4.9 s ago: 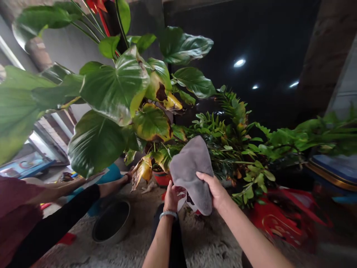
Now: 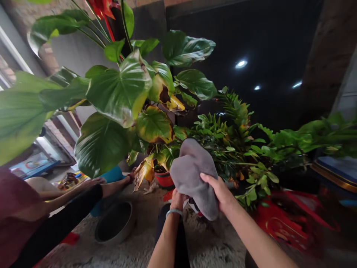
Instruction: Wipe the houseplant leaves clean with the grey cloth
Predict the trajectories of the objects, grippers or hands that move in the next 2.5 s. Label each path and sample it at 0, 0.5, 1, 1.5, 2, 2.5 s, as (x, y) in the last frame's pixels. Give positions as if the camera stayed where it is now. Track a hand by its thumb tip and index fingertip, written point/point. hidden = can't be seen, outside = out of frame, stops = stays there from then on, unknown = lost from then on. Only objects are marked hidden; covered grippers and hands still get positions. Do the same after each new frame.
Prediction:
grey cloth: (195, 176) (211, 167) (224, 166) (224, 184) (211, 186) (220, 194)
right hand: (200, 177)/(198, 178) (215, 175)/(214, 173) (225, 169)/(224, 170) (231, 176)/(225, 175) (214, 177)/(210, 176) (221, 179)/(221, 180)

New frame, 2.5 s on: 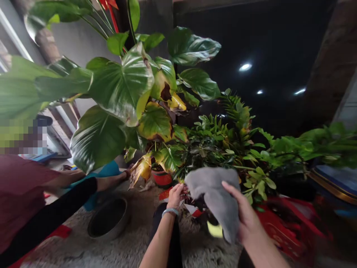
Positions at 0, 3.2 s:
grey cloth: (216, 197) (200, 207)
right hand: (218, 182)/(219, 182) (198, 198)/(199, 198)

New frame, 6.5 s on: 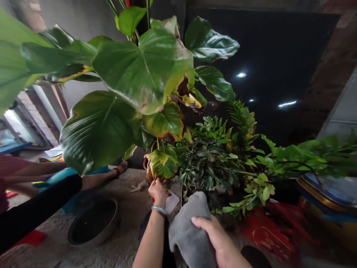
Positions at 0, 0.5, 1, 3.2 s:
grey cloth: (193, 232) (196, 233) (190, 217) hidden
left hand: (161, 175)/(161, 180) (174, 170)/(175, 175) (172, 171)/(172, 175) (180, 178)/(180, 182)
right hand: (193, 213)/(194, 214) (197, 211)/(198, 211) (190, 203)/(191, 200) unknown

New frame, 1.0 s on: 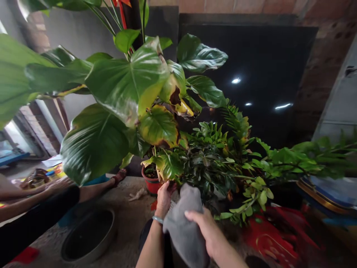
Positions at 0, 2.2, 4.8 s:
grey cloth: (186, 225) hidden (201, 219)
left hand: (169, 178)/(169, 181) (177, 184)/(177, 188) (183, 189)/(182, 194)

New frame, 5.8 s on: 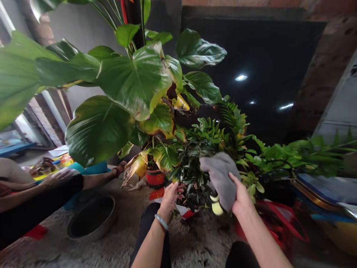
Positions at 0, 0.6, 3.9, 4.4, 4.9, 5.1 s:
grey cloth: (222, 177) (223, 193) (180, 177) (195, 172) (199, 168) (200, 215)
right hand: (225, 174)/(224, 173) (224, 183)/(225, 183) (186, 179)/(185, 179) (196, 178)/(197, 176) (203, 176)/(202, 175) (201, 201)/(202, 202)

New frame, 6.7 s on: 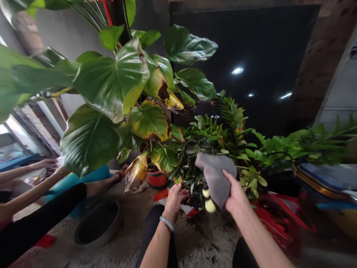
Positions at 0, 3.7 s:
grey cloth: (217, 176) (198, 167)
right hand: (218, 171)/(221, 173) (206, 169)/(205, 167)

